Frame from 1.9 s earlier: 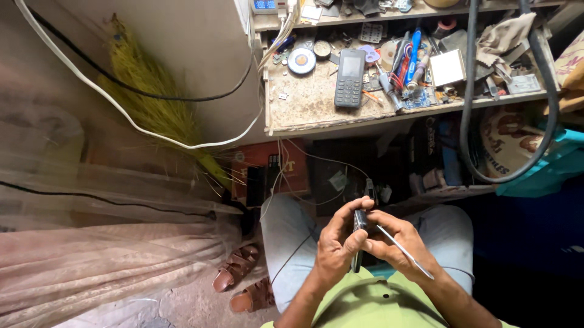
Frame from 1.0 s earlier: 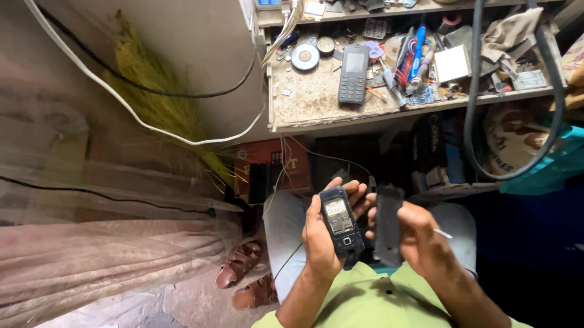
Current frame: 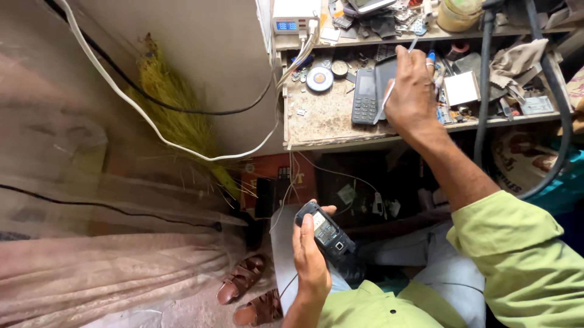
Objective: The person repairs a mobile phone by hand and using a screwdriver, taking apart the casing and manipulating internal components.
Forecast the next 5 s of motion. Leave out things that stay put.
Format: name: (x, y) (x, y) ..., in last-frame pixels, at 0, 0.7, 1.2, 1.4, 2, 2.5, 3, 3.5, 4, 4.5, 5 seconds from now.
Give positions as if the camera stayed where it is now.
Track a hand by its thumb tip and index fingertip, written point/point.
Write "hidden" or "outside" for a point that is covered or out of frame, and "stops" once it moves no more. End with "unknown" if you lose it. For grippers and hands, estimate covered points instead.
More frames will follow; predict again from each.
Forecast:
black phone body: (326, 232) (320, 208) (319, 209) (316, 212) (317, 212) (318, 213) (314, 217) (312, 218) (312, 211) (320, 208) (321, 210)
black phone back cover: (384, 77) (379, 101) stops
flat metal pry tool: (392, 86) (345, 101) (334, 109) (341, 125) stops
red and black glue tube: (415, 84) (415, 84) (415, 84) (415, 84) (424, 78) (422, 81) (427, 82) (424, 72) (411, 90) stops
blue-handled tool: (431, 60) (431, 60) (431, 60) (431, 60) (431, 60) (431, 60) (442, 76) (432, 71) (432, 70) (420, 61) (428, 65)
silver screwdriver: (401, 108) (401, 108) (401, 108) (402, 109) (405, 111) (389, 110) stops
left hand: (307, 217)/(315, 203) (312, 215)/(296, 216) (298, 217)/(295, 199) (295, 217)/(297, 201) (304, 221)/(304, 203) (306, 221)/(306, 204) (302, 225)/(301, 208) (301, 226)/(299, 208) (306, 223)/(298, 199) (320, 226)/(307, 193) (320, 227)/(308, 194)
right hand: (398, 79)/(403, 49) (341, 131)/(361, 147) (329, 122)/(354, 125) (376, 104)/(385, 97) (405, 112)/(407, 102) (407, 107)/(412, 100) (413, 106)/(438, 82) (434, 88)/(441, 71) (440, 87)/(437, 81) (428, 102)/(413, 79) (431, 85)/(437, 73)

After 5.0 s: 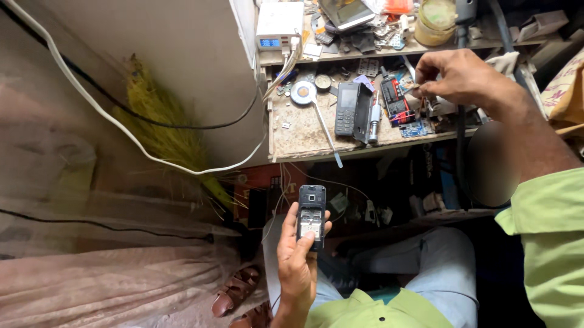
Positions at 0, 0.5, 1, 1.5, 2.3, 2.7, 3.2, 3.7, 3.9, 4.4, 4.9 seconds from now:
black phone body: (311, 217) (307, 219) (311, 219) (321, 217) (321, 220) (325, 219) (330, 224) (332, 224) (331, 222) (330, 226) (296, 197)
phone battery: hidden (441, 94) (405, 176) (323, 229) (323, 231) (327, 228) (332, 238) (333, 239) (331, 238) (338, 241) (381, 204)
left hand: (311, 233)/(299, 201) (310, 234)/(296, 203) (324, 239)/(306, 201) (310, 235)/(310, 198) (300, 228)/(315, 196) (294, 222)/(321, 194) (306, 231)/(317, 197) (316, 237)/(336, 213) (315, 237)/(336, 214) (313, 233)/(338, 214) (294, 195)/(280, 173)
right hand: (416, 93)/(421, 82) (449, 94)/(438, 90) (414, 178)/(402, 172) (337, 245)/(331, 233) (333, 246)/(333, 233) (339, 243)/(334, 233) (344, 257)/(336, 250) (354, 268)/(339, 250) (352, 264)/(338, 248) (355, 251)/(352, 248) (394, 208)/(380, 194)

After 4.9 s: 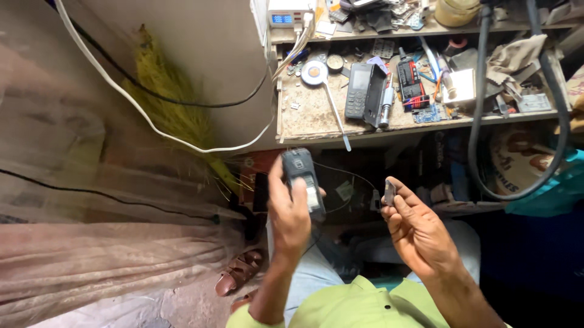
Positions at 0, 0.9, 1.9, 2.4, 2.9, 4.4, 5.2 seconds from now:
black phone body: (303, 184) (316, 124) stops
phone battery: (390, 193) (417, 208) (430, 242) (409, 245) (407, 248) (394, 233) (393, 237)
left hand: (301, 180)/(287, 158) (263, 164)/(258, 158) (314, 242)/(313, 235) (318, 268)/(320, 254) (289, 247)/(285, 232) (270, 228)/(266, 223) (301, 192)/(299, 192)
right hand: (403, 198)/(390, 183) (418, 218)/(413, 207) (423, 244)/(417, 238) (402, 245)/(395, 241) (400, 247)/(393, 244) (387, 220)/(385, 225) (388, 225)/(383, 227)

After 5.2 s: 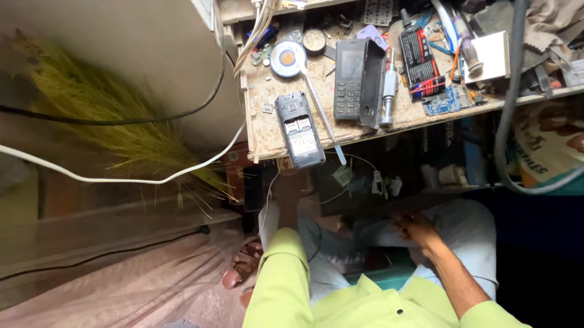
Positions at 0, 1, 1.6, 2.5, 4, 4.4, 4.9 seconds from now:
phone battery: (401, 226) hidden hidden hidden (369, 264) (343, 265) (346, 254)
white cable with red and black leads: (271, 187) (375, 224) (367, 257) (383, 246) (389, 228) (390, 241) (381, 238)
left hand: (295, 179)/(293, 178) (323, 216)/(319, 205) (367, 259)/(370, 253) (382, 255)/(368, 261) (364, 271)/(365, 250) (338, 252)/(351, 247) (341, 267)/(367, 235)
right hand: (395, 213)/(389, 214) (379, 210)/(364, 210) (381, 243)/(372, 231) (390, 241)/(386, 239) (416, 219)/(405, 193) (411, 235)/(397, 228) (390, 256)/(385, 249)

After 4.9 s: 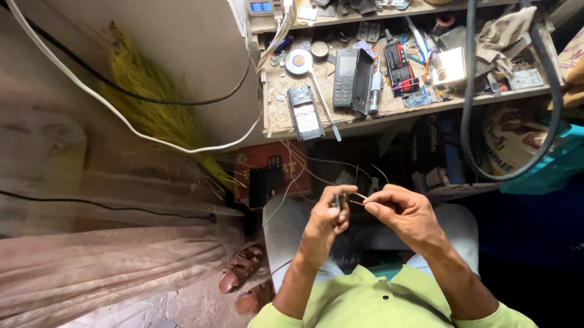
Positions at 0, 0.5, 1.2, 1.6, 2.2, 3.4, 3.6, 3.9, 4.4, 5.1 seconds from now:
phone battery: (337, 202) (343, 205) (341, 204) (341, 205) (343, 205) (343, 205) (334, 208) (331, 212) (314, 203) (319, 210)
white cable with red and black leads: (364, 197) (362, 198) (363, 198) (362, 197) (360, 198) (360, 200) (361, 200) (379, 192) (335, 200) (333, 191)
left hand: (333, 209)/(353, 190) (335, 208)/(358, 190) (338, 210)/(353, 192) (338, 207)/(352, 194) (338, 211)/(352, 192) (347, 211)/(353, 193) (345, 216)/(345, 198) (342, 223)/(332, 195) (313, 212)/(314, 187) (323, 221)/(317, 193)
right hand: (371, 209)/(367, 206) (365, 211)/(363, 213) (367, 208)/(366, 209) (368, 207)/(365, 207) (363, 208)/(359, 207) (362, 212)/(359, 212) (368, 214)/(364, 209) (386, 189)/(384, 181) (336, 227)/(341, 207) (343, 195)/(332, 192)

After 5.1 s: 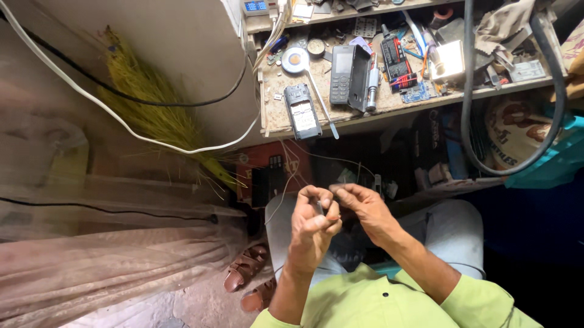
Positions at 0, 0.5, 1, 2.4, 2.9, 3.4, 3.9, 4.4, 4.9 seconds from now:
phone battery: (319, 209) (320, 214) (322, 215) (323, 171) (326, 176) (345, 183) (329, 213) (333, 217) (332, 220)
white cable with red and black leads: (334, 190) (356, 198) (356, 203) hidden (336, 173) (359, 186) (347, 200) (347, 205) (348, 207)
left hand: (323, 220)/(317, 192) (332, 227)/(316, 197) (334, 227)/(318, 198) (326, 186)/(318, 166) (328, 188)/(322, 171) (353, 196)/(343, 183) (343, 223)/(331, 201) (347, 228)/(333, 206) (345, 230)/(332, 209)
right hand: (344, 193)/(333, 190) (370, 205)/(361, 190) (366, 218)/(359, 213) unknown

